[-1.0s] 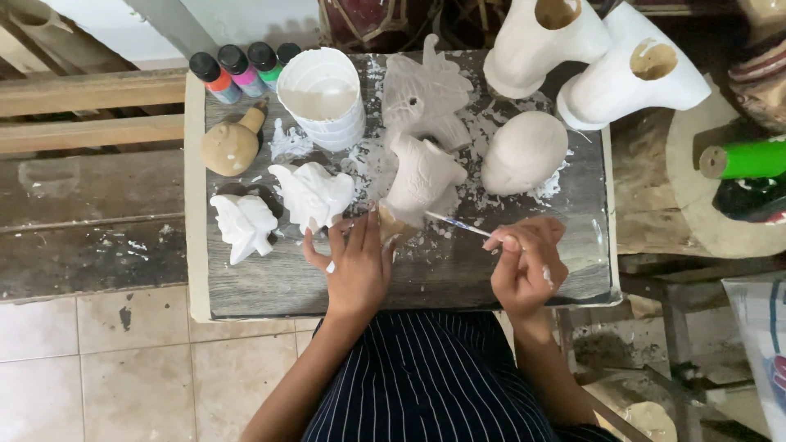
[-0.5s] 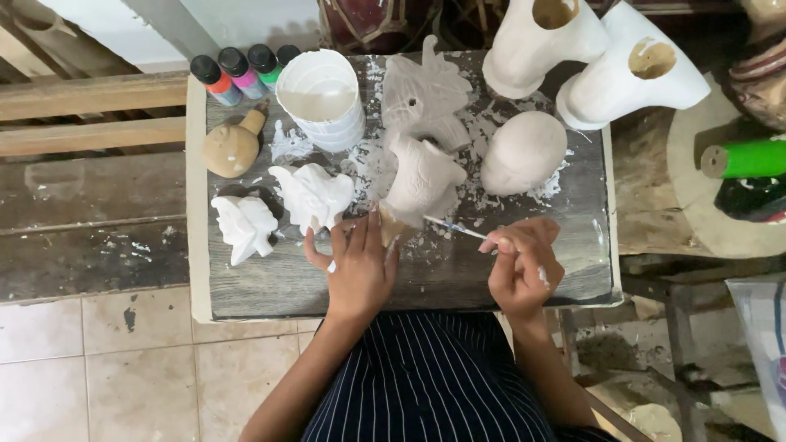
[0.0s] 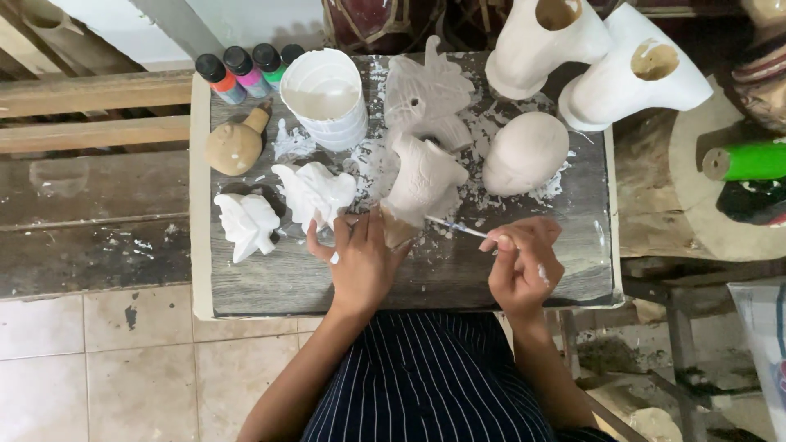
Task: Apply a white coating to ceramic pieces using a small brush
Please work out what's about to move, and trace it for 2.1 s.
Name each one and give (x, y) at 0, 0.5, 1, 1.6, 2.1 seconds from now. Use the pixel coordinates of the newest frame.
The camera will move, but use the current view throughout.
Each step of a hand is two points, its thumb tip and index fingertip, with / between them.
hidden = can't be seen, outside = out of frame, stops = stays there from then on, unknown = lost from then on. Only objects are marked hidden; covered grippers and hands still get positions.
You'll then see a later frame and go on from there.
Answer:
small thin paintbrush: (464, 230) (472, 239) (479, 253) (478, 245) (489, 233)
left hand: (407, 244)/(374, 208) (409, 254)/(379, 224) (412, 271)/(388, 243) (398, 269)/(380, 251) (384, 259)/(380, 244)
right hand: (503, 232)/(488, 237) (531, 247)/(509, 251) (549, 272)/(526, 272) (549, 257)/(528, 259) (591, 247)/(570, 244)

